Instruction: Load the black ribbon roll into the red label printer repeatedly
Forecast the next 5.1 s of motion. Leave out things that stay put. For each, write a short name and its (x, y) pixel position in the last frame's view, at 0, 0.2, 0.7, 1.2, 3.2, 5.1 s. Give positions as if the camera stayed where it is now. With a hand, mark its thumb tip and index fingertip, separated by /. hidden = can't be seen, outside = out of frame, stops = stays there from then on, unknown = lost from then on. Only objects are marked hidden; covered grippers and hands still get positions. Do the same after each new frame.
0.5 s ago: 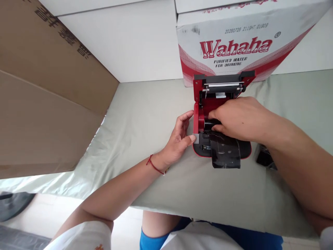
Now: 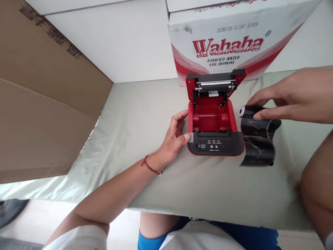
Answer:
black ribbon roll: (254, 115) (246, 172) stops
black ribbon roll: (275, 126) (275, 126) (264, 122) (227, 126) (210, 141) (208, 142)
left hand: (189, 136)/(188, 112) (189, 137)/(189, 113) (188, 137)/(188, 113) (188, 137)/(188, 113) (208, 170)/(218, 170) (190, 136)/(181, 106)
right hand: (249, 115)/(247, 111) (245, 120)/(246, 122) (245, 99)/(256, 111) (222, 125)/(209, 127) unknown

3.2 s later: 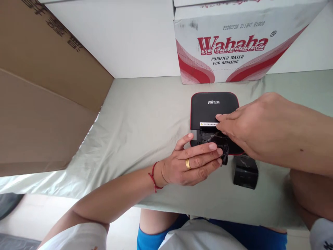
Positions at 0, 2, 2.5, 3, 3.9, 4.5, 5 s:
black ribbon roll: (245, 167) (245, 167) (245, 167) (245, 167) (245, 167) (250, 138) (271, 134)
black ribbon roll: (212, 139) (210, 140) (210, 140) (210, 140) (230, 113) (276, 152) (276, 152)
left hand: (209, 168)/(220, 168) (193, 134)/(184, 104) (192, 134)/(186, 104) (191, 135)/(189, 108) stops

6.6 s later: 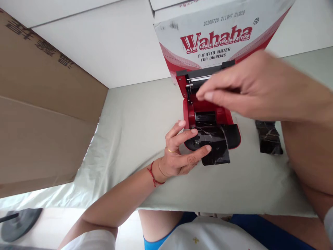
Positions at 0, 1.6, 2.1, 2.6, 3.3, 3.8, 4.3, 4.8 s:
black ribbon roll: (206, 119) (214, 140) (214, 140) (214, 140) (207, 119) (221, 118) (240, 116) (240, 116)
black ribbon roll: (267, 128) (267, 128) (267, 128) (267, 128) (267, 128) (267, 128) (267, 128) (267, 114)
left hand: (198, 155)/(208, 149) (179, 136)/(177, 110) (186, 137)/(180, 103) (186, 137)/(181, 106) (185, 134)/(184, 107) stops

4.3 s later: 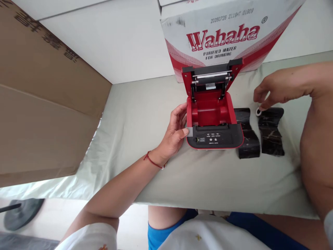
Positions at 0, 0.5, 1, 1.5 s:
black ribbon roll: (270, 112) (270, 114) (243, 115) (209, 117)

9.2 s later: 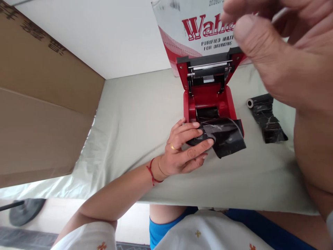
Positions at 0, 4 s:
left hand: (205, 158)/(211, 147) (185, 129)/(181, 98)
right hand: (221, 109)/(216, 101) (210, 131)/(218, 138)

